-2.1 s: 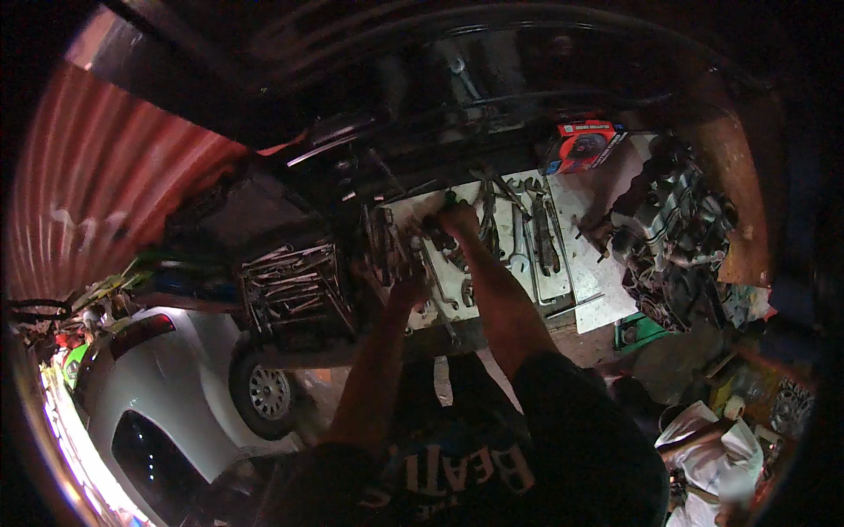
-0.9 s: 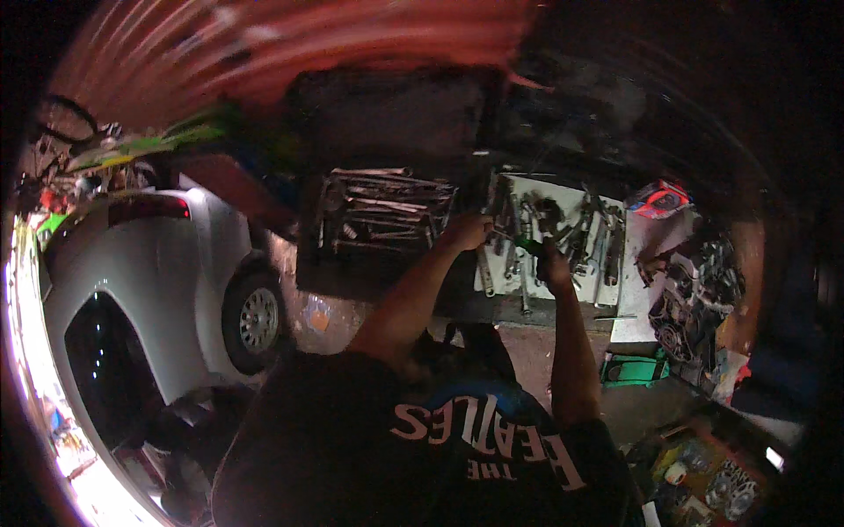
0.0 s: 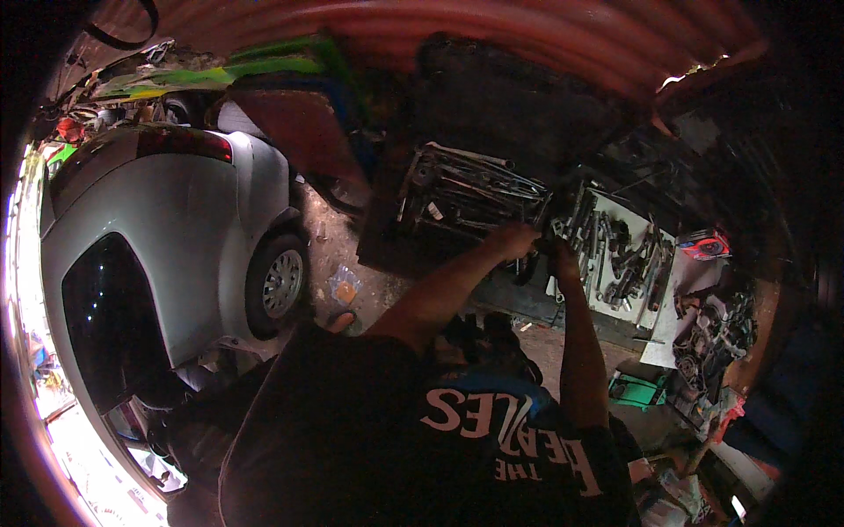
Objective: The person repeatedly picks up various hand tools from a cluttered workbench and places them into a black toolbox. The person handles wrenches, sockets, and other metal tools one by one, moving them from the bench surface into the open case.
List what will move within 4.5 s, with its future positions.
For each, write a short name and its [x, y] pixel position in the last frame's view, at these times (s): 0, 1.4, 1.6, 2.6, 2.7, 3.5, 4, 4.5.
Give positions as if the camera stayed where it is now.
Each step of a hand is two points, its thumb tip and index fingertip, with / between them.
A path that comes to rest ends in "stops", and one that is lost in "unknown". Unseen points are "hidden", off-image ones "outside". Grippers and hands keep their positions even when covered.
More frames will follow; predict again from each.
left hand: [531, 250]/[539, 236] [494, 228]/[498, 223] [498, 231]/[503, 226] [488, 229]/[487, 222] [486, 227]/[487, 220] [541, 246]/[551, 232] [568, 265]/[582, 249] [601, 267]/[608, 264]
right hand: [548, 247]/[547, 241] [559, 291]/[557, 287] [556, 295]/[554, 291] [553, 307]/[552, 306] [551, 305]/[552, 302] [582, 280]/[579, 279] [604, 295]/[604, 294] [611, 294]/[610, 293]

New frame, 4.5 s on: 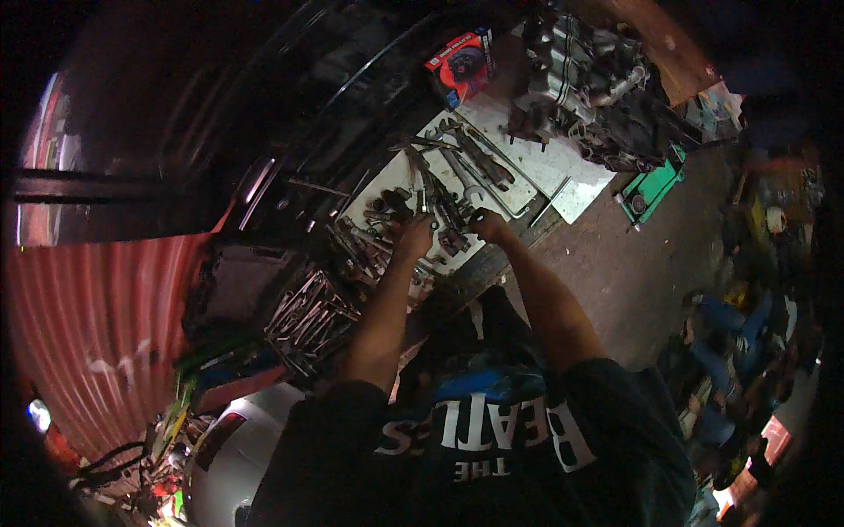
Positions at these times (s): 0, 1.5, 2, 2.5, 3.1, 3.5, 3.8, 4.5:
metal socket: [421, 204] [427, 215] [437, 228] [430, 228] [425, 210] hidden hidden hidden
left hand: [428, 230]/[432, 217] [433, 224]/[423, 220] [450, 234]/[443, 226] [436, 224]/[428, 217] [439, 215]/[436, 213] [429, 219]/[427, 219] [431, 218]/[427, 212] [426, 226]/[424, 225]
right hand: [470, 225]/[472, 220] [455, 224]/[466, 217] [449, 229]/[445, 221] [450, 242]/[446, 232] [465, 205]/[468, 198] [451, 184]/[468, 174] [465, 188]/[478, 176] [482, 217]/[489, 224]

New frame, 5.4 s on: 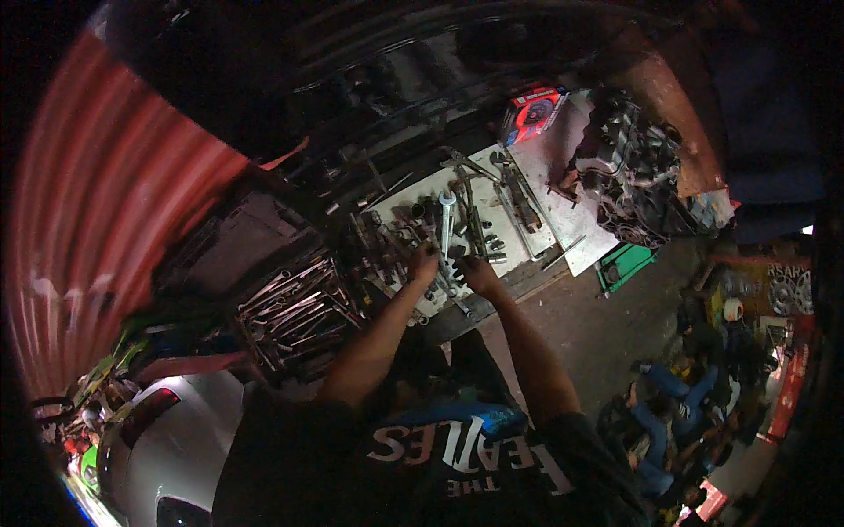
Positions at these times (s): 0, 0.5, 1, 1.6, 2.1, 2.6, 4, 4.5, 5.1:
slim combination wrench: [455, 295] [455, 295] [455, 295] [455, 295] [455, 295] [455, 295] [455, 295] [452, 308] [367, 332]
large adjustable wrench: hidden [405, 302] [405, 302] [405, 302] [392, 288] [409, 285] [387, 281] stops
left hand: [440, 253]/[435, 245] [400, 272]/[395, 268] [402, 279]/[389, 271] [384, 247]/[359, 248] [404, 277]/[386, 271] [398, 271]/[378, 270] [412, 269]/[400, 261] [428, 311]/[424, 307] [339, 350]/[337, 344]
right hand: [459, 263]/[458, 265] [480, 281]/[484, 290] [487, 289]/[491, 297] [493, 295]/[493, 294] [479, 268]/[480, 271] [488, 281]/[491, 288] [481, 283]/[477, 287] [474, 337]/[473, 329] [395, 337]/[403, 331]

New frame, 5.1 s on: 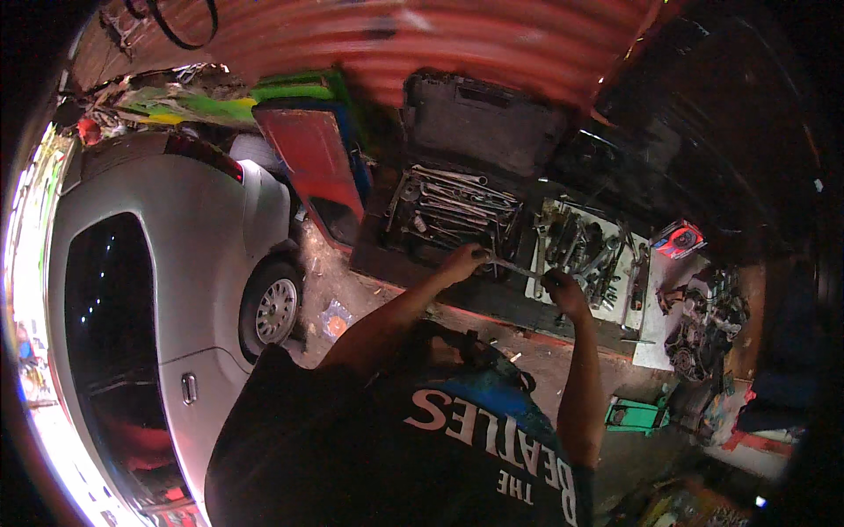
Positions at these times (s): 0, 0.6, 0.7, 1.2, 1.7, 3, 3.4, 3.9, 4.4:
slim combination wrench: [512, 266] [457, 243] [461, 249] hidden hidden hidden hidden hidden hidden
left hand: [488, 257]/[483, 254] [439, 253]/[448, 242] [440, 251]/[451, 244] [463, 232]/[463, 231] [454, 231]/[456, 230] [566, 304]/[570, 292] [555, 304]/[558, 290] [541, 302]/[546, 290] [539, 309]/[554, 291]
right hand: [545, 280]/[546, 284] [477, 263]/[474, 257] [479, 264]/[476, 258] [526, 288]/[531, 280] [515, 284]/[517, 278] [586, 311]/[584, 309] [608, 308]/[609, 303] [604, 296]/[607, 289] [605, 286]/[610, 282]

